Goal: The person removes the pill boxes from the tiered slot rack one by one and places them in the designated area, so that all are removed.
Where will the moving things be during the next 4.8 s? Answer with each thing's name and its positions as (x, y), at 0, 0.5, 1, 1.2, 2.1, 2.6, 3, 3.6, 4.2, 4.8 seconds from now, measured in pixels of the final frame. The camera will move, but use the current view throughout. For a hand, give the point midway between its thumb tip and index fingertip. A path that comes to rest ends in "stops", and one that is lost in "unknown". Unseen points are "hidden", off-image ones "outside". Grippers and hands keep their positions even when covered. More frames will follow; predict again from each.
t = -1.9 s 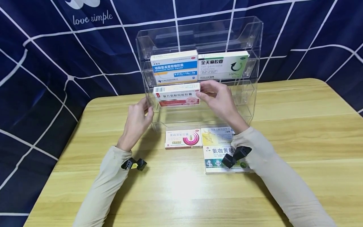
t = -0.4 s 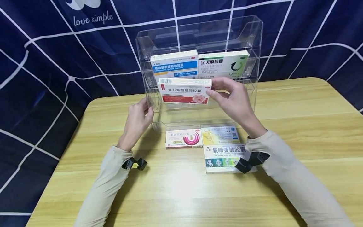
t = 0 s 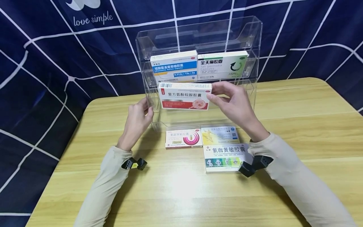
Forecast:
red and white pill box: (185, 96) (186, 109) (183, 122) (182, 125) (177, 139) (176, 148) (175, 159) (175, 166) stops
right hand: (215, 91) (215, 104) (212, 115) (211, 118) (205, 132) (202, 141) (199, 149) (198, 153) (174, 180) (175, 174)

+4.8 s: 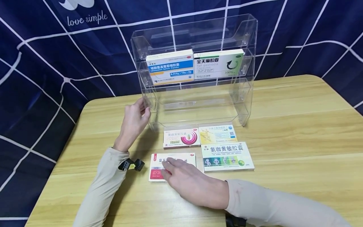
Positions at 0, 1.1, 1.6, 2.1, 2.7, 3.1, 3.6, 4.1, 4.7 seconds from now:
red and white pill box: (173, 166) (180, 159) stops
right hand: (173, 175) (181, 168) (181, 167) (181, 167) (181, 167) (185, 151) (230, 73) (247, 46) (245, 56)

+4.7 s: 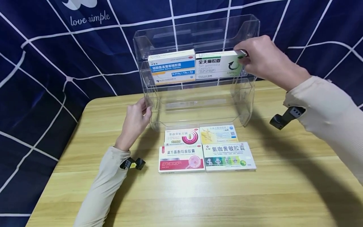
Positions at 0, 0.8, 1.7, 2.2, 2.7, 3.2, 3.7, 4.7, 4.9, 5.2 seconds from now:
green and white pill box with circular arrow: (220, 65) (227, 57) (233, 52) (235, 58) (238, 61) (242, 84) (249, 97) (252, 131) (248, 142) (244, 159)
right hand: (246, 56) (258, 45) (270, 39) (273, 45) (275, 51) (271, 72) (279, 87) (281, 123) (277, 133) (272, 149)

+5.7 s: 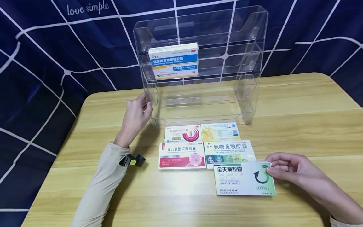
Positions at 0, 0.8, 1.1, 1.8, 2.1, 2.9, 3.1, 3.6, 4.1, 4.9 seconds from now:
green and white pill box with circular arrow: (244, 178) (241, 188) (238, 189) (236, 189) (236, 189) (236, 186) stops
right hand: (275, 168) (269, 179) (269, 180) (241, 203) (240, 202) (242, 198) (242, 198) (242, 197) (241, 196) (237, 199)

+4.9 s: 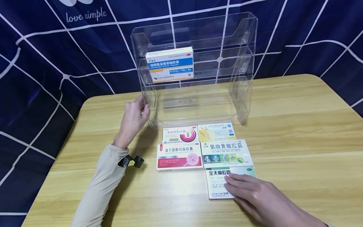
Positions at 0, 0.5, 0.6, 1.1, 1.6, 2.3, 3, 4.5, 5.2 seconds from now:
right hand: (233, 197) (227, 200) (228, 201) (226, 201) (225, 205) (228, 197) (229, 177) (191, 146) (200, 59)

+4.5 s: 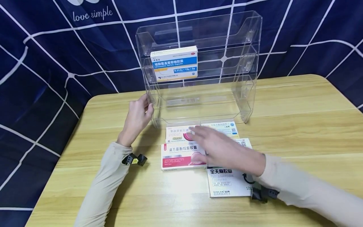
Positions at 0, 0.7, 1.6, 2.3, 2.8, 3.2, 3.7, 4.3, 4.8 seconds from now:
blue, white and orange pill box: (175, 64) (175, 64) (168, 66) (185, 47) (188, 68) (190, 87) (186, 107) (181, 129) (183, 134)
right hand: (196, 145) (205, 58) (194, 59) (213, 46) (217, 65) (218, 83) (213, 101) (207, 123) (209, 129)

